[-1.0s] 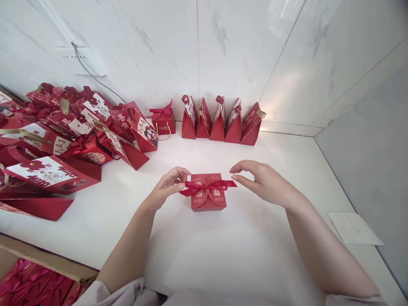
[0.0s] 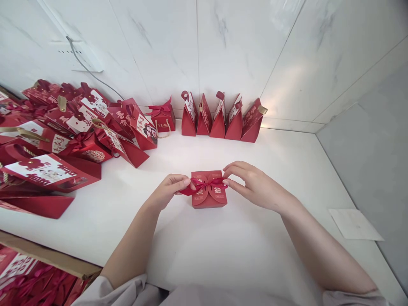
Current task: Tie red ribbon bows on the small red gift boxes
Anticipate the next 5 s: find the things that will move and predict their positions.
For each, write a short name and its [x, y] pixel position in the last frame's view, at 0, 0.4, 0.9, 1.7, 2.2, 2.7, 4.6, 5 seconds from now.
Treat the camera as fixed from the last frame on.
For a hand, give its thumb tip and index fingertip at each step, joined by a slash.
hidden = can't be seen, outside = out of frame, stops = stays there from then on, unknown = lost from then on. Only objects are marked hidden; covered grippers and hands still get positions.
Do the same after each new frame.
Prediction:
small red square gift box: [208, 190] [209, 190] [207, 189] [207, 189] [207, 189] [207, 189] [199, 186] [201, 187]
red satin ribbon: [207, 184] [207, 184] [207, 183] [207, 183] [206, 184] [206, 183] [199, 179] [201, 181]
left hand: [190, 181]/[192, 190] [187, 176]/[192, 189] [188, 175]/[195, 186] [192, 186]/[195, 182] [189, 183]/[187, 191] [189, 181]/[187, 178] [148, 171]/[146, 170] [190, 181]/[181, 186]
right hand: [228, 181]/[224, 182] [222, 182]/[223, 188] [223, 182]/[226, 188] [223, 182]/[219, 182] [221, 186]/[226, 189] [227, 175]/[222, 171] [255, 184]/[252, 183] [218, 184]/[216, 176]

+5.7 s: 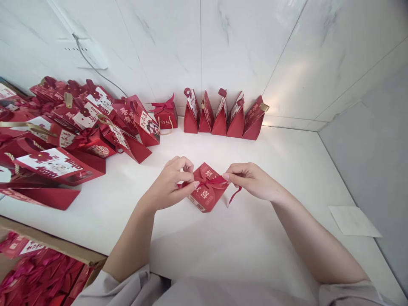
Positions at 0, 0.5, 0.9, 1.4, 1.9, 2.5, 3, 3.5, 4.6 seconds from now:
small red square gift box: [207, 187] [209, 195] [210, 193] [210, 196] [208, 196] [208, 199] stops
red satin ribbon: [207, 181] [209, 190] stops
left hand: [196, 181]/[189, 192] [185, 202]/[183, 203] [186, 204]/[185, 204] [185, 205]/[183, 205] [187, 203]/[183, 201] [206, 191]/[205, 193] [209, 197]/[211, 191] [207, 199]/[211, 192] [209, 197]/[206, 192]
right hand: [224, 175]/[230, 185] [233, 185]/[236, 194] [227, 180]/[231, 187] [231, 187]/[238, 192] [228, 186]/[233, 192] [232, 196]/[228, 199] [213, 191]/[203, 191] [215, 195]/[202, 192] [210, 196]/[213, 195]

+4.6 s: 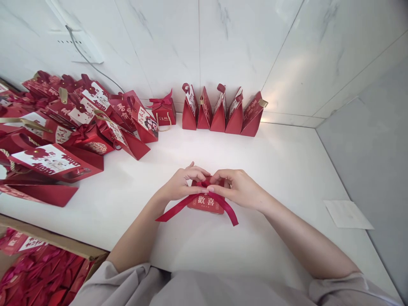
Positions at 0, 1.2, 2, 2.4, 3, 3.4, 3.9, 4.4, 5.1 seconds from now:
small red square gift box: [207, 196] [207, 196] [207, 196] [209, 196] [209, 194] [209, 191] [211, 190] [213, 189] [215, 183]
red satin ribbon: [205, 186] [205, 188] [203, 190] [208, 190] [207, 188] [207, 185] [210, 183] [213, 183] [219, 177]
left hand: [207, 192]/[204, 188] [206, 185]/[202, 188] [201, 196]/[206, 194] [200, 192]/[205, 195] [201, 189]/[206, 193] [202, 183]/[198, 187] [208, 185]/[200, 183] [202, 180]/[199, 185] [193, 173]/[194, 177]
right hand: [208, 190]/[212, 190] [217, 189]/[213, 195] [213, 192]/[211, 196] [214, 190]/[214, 198] [209, 188]/[204, 186] [212, 184]/[213, 185] [215, 180]/[218, 183] [224, 180]/[225, 183] [231, 169]/[227, 170]

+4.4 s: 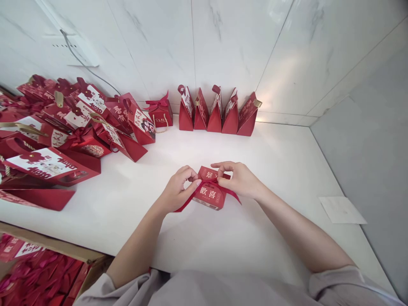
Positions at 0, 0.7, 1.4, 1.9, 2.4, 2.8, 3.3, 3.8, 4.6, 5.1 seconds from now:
red satin ribbon: [209, 183] [215, 177] [208, 184] [205, 185] [213, 178] [216, 179] [215, 181] [215, 180] [214, 189] [212, 191]
left hand: [198, 180]/[196, 185] [189, 174]/[190, 178] [205, 190]/[209, 179] [205, 185]/[202, 185] [208, 186]/[207, 182] [211, 189]/[206, 189] [208, 177]/[201, 185] [211, 180]/[200, 184] [219, 197]/[204, 192] [215, 198]/[203, 194]
right hand: [221, 180]/[221, 183] [227, 169]/[223, 170] [210, 189]/[207, 179] [210, 186]/[209, 188] [221, 177]/[216, 174] [227, 183]/[226, 188] [229, 194]/[230, 198] [244, 212]/[239, 223] [218, 183]/[215, 183] [216, 188]/[216, 189]

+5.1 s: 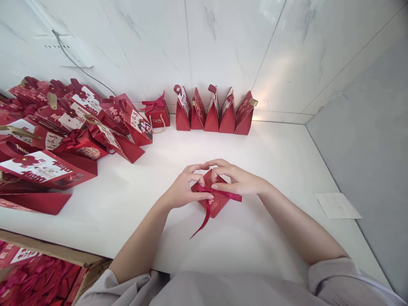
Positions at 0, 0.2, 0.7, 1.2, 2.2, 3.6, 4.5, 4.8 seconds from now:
small red square gift box: [212, 194] [212, 194] [213, 193] [214, 190] [213, 185] [210, 182] [207, 180] [207, 186]
red satin ribbon: [210, 190] [210, 190] [211, 189] [213, 185] [212, 179] [209, 177] [206, 175] [205, 180]
left hand: [213, 197]/[201, 194] [213, 197]/[199, 194] [212, 196]/[198, 192] [211, 194]/[201, 193] [204, 181]/[199, 188] [197, 174]/[198, 182] stops
right hand: [214, 187]/[214, 188] [214, 188]/[220, 188] [215, 187]/[214, 188] [217, 179]/[223, 184] [220, 175]/[229, 180] [217, 170]/[215, 177] [216, 168]/[220, 175] [215, 173]/[213, 181]

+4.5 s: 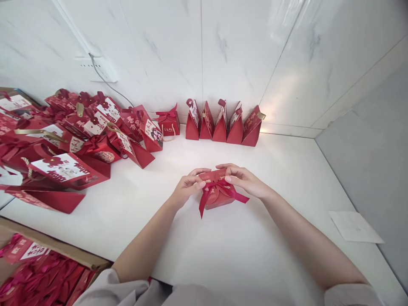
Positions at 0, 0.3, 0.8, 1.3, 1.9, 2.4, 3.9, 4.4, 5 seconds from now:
left hand: [206, 183]/[207, 191] [204, 181]/[207, 189] [206, 180]/[199, 191] [204, 185]/[198, 193] [198, 182]/[200, 172] [193, 189]/[209, 190] [202, 177]/[192, 189] [205, 182]/[194, 189] [209, 181]/[211, 193]
right hand: [225, 177]/[229, 184] [224, 182]/[222, 190] [223, 184]/[228, 195] [222, 185]/[227, 196] [222, 178]/[221, 189] [222, 178]/[212, 184] [227, 189]/[243, 202] [235, 196]/[251, 203] [225, 184]/[226, 188]

